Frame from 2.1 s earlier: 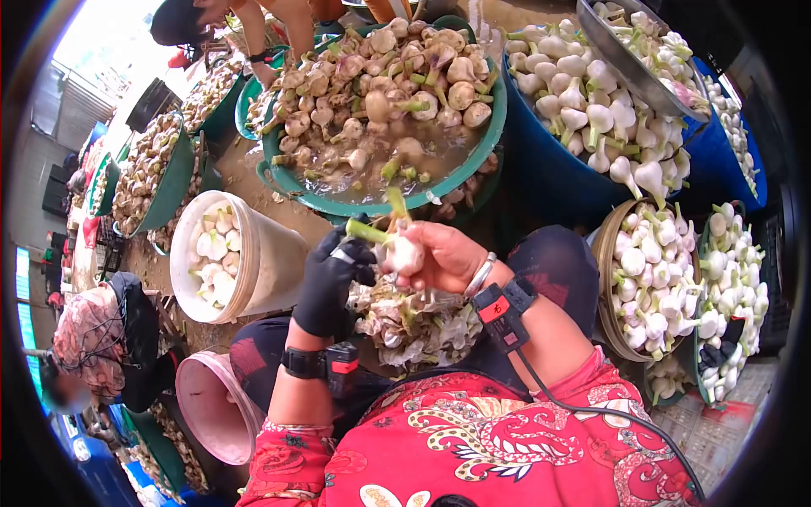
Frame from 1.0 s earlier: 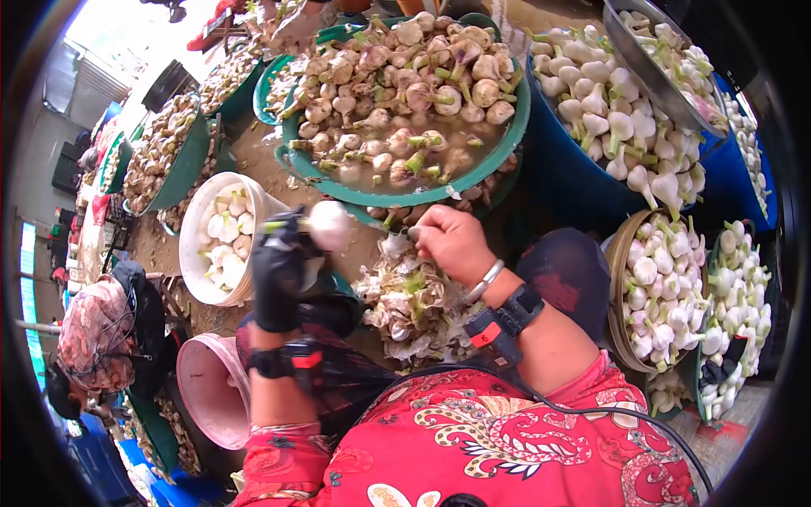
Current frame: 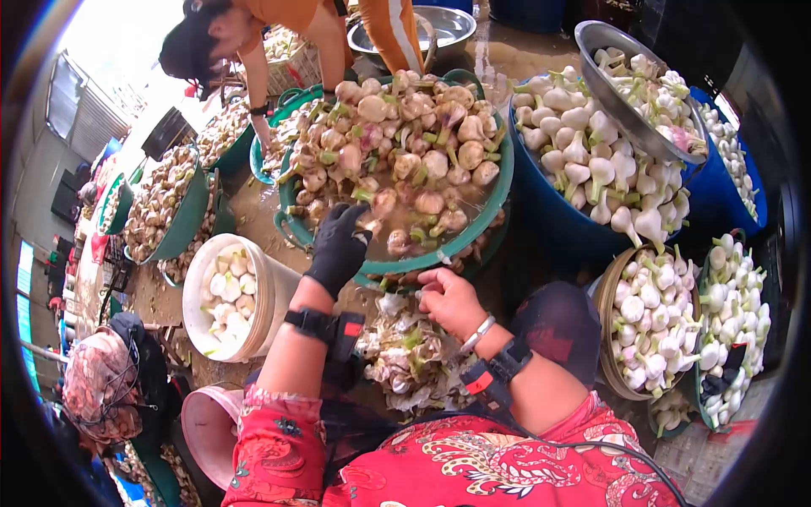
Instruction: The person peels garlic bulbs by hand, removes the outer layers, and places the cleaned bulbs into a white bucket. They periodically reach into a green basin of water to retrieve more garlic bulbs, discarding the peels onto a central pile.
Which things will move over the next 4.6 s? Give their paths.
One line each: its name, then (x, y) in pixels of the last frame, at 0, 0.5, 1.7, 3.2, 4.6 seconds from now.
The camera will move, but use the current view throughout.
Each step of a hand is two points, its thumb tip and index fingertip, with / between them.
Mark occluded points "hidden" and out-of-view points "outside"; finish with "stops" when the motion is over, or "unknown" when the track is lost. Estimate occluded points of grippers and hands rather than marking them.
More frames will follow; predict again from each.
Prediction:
garlic bulb with green stem: hidden hidden (412, 311) (360, 290) (382, 292)
left hand: (369, 233)/(367, 210) (360, 229)/(359, 219) (378, 305)/(386, 294) (357, 306)/(354, 283) (363, 316)/(382, 314)
right hand: (420, 294)/(419, 281) (415, 298)/(413, 285) (418, 293)/(399, 309) (413, 313)/(410, 287) (423, 300)/(416, 303)

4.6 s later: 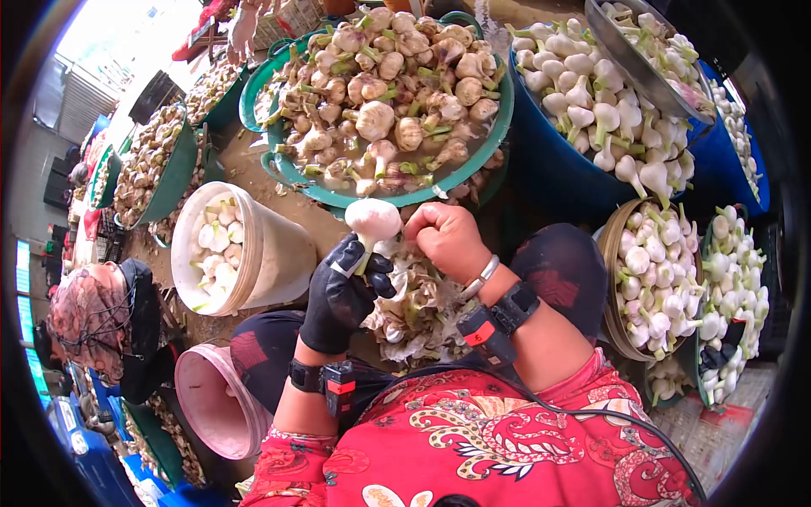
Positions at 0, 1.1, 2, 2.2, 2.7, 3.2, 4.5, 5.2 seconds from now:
garlic bulb with green stem: hidden hidden (391, 222) (401, 226) (407, 220) (401, 241) (376, 220) (401, 226)
left hand: (351, 247)/(373, 246) (201, 221)/(206, 214) (373, 211)/(376, 200) (377, 219)/(382, 214) (374, 240)/(379, 226) (380, 235)/(385, 226) (351, 220)/(359, 207) (380, 239)/(379, 213)
right hand: (417, 232)/(410, 235) (400, 251)/(394, 245) (369, 249)/(387, 187) (385, 239)/(393, 208) (409, 221)/(401, 197) (407, 225)/(390, 219) (399, 252)/(403, 244) (404, 237)/(404, 219)

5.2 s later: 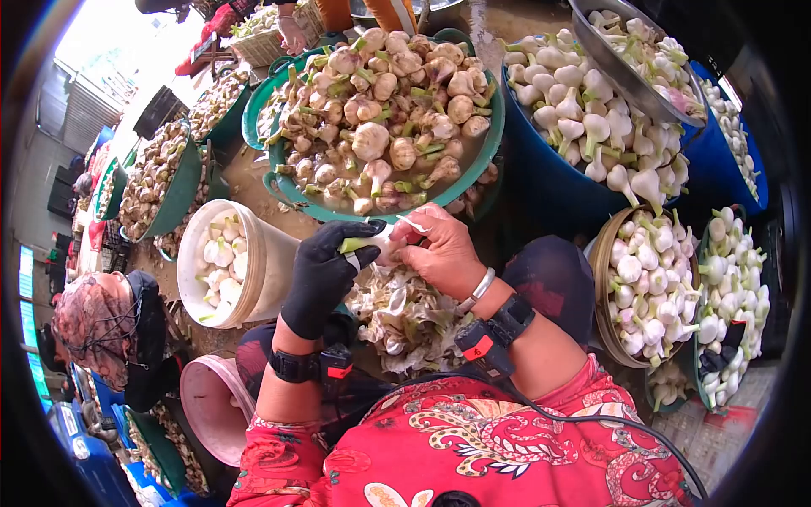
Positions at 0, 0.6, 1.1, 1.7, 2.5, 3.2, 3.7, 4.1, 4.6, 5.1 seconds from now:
garlic bulb with green stem: (392, 243) (318, 241) hidden hidden hidden hidden hidden hidden hidden hidden
garlic bulb with green stem: hidden hidden hidden (390, 221) (389, 242) (390, 249) (389, 255) (390, 262) (396, 253) (398, 288)
left hand: (373, 256)/(371, 232) (302, 250)/(300, 227) (384, 206)/(373, 183) (352, 235)/(365, 218) (359, 248)/(370, 240) (370, 258)/(371, 238) (348, 245)/(352, 225) (368, 271)/(373, 248) (367, 257)/(370, 245) (373, 259)/(376, 244)
right hand: (395, 254)/(394, 238) (411, 254)/(418, 257) (401, 255)/(398, 249) (389, 249)/(379, 192) (391, 248)/(379, 224) (392, 245)/(378, 226) (399, 239)/(375, 253) (402, 241)/(376, 264) (409, 227)/(398, 230) (386, 300)/(385, 295)

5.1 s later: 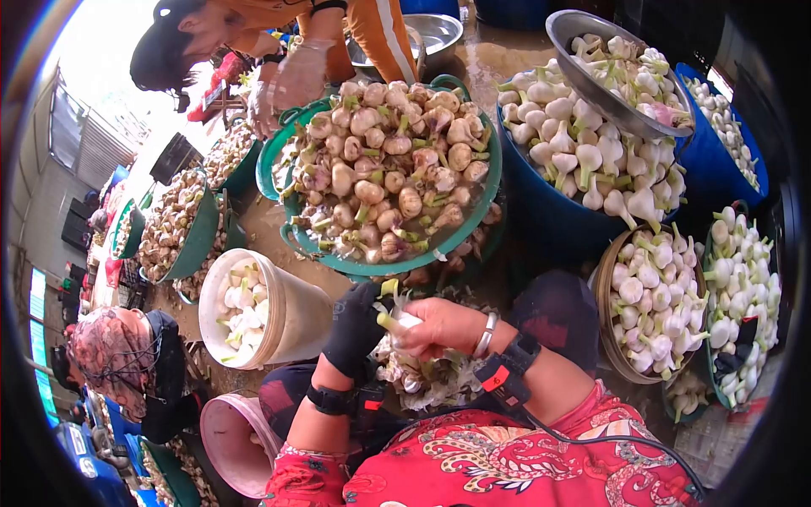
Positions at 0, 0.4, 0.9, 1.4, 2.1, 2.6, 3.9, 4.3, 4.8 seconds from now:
garlic bulb with green stem: (408, 330) (400, 296) (364, 290) hidden hidden hidden hidden hidden hidden
garlic bulb with green stem: hidden hidden hidden hidden (406, 281) (411, 291) (404, 307) (394, 287) (401, 302)
left hand: (385, 304)/(386, 290) (393, 312)/(389, 287) (352, 294)/(357, 277) (342, 271)/(347, 250) (375, 279)/(383, 270) (385, 287)/(394, 286) (335, 272)/(339, 261) (340, 274)/(349, 252) (386, 290)/(391, 282)
right hand: (397, 341)/(396, 336) (400, 296)/(396, 292) (403, 339)/(395, 328) (407, 290)/(406, 289) (398, 301)/(402, 260) (400, 304)/(405, 274) (414, 283)/(391, 286) (407, 277)/(392, 266) (403, 288)/(398, 277)

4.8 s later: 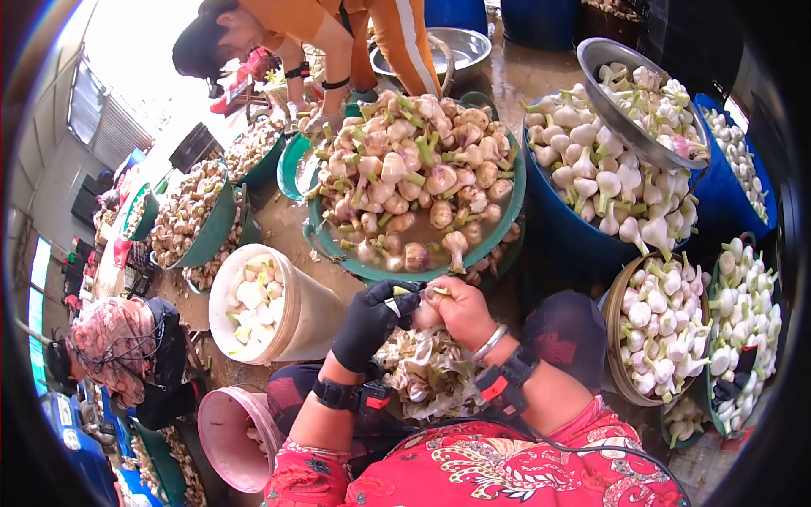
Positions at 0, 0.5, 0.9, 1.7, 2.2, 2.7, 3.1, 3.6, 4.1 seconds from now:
garlic bulb with green stem: (424, 311) (382, 289) (347, 263) (407, 303) (406, 298) (419, 303) (416, 300) (325, 291) hidden
left hand: (412, 298)/(417, 291) (361, 293)/(373, 270) (327, 255)/(331, 244) (391, 289)/(395, 283) (397, 301)/(398, 285) (413, 312)/(413, 308) (401, 309)/(405, 299) (306, 303)/(307, 290) (382, 248)/(366, 236)
right hand: (427, 297)/(423, 287) (430, 349)/(420, 339) (422, 310)/(420, 289) (425, 304)/(420, 296) (421, 305)/(424, 300) (438, 299)/(435, 297) (436, 298)/(435, 298) (431, 304)/(434, 316) (433, 316)/(437, 315)

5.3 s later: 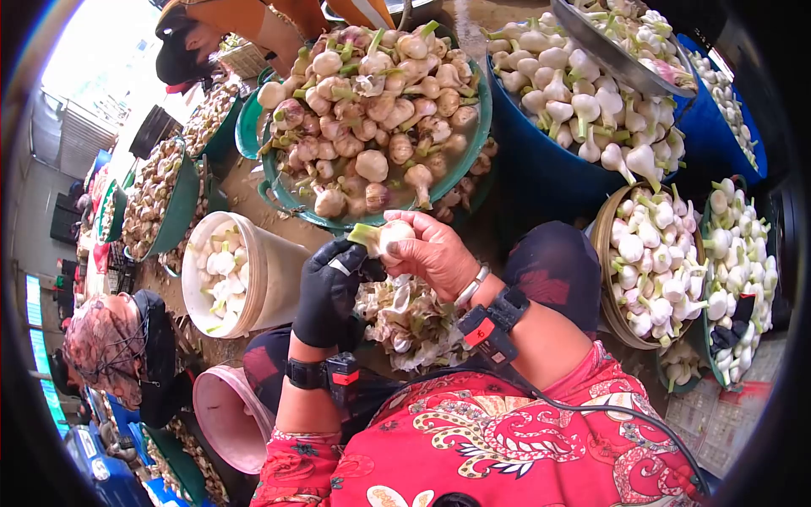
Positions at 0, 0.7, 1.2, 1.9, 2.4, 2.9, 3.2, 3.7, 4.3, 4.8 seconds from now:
garlic bulb with green stem: (394, 240) (394, 278) (388, 252) (391, 263) (388, 261) (339, 248) (261, 253) hidden hidden hidden
garlic bulb with green stem: hidden hidden hidden hidden hidden (368, 212) (368, 212) (368, 212) (391, 246) (397, 247)
left hand: (355, 248)/(371, 247) (361, 274)/(366, 262) (362, 267)/(368, 259) (356, 258)/(358, 244) (358, 267)/(369, 250) (327, 264)/(329, 241) (269, 276)/(258, 251) (240, 256)/(237, 240) (364, 254)/(376, 244) (366, 246)/(378, 241)
right hand: (391, 247)/(384, 220) (389, 251)/(371, 275) (376, 272)/(382, 224) (390, 271)/(381, 253) (397, 234)/(386, 246) (394, 282)/(387, 283) (413, 289)/(411, 280) (428, 211)/(427, 206) (387, 263)/(382, 223) (388, 262)/(389, 234)

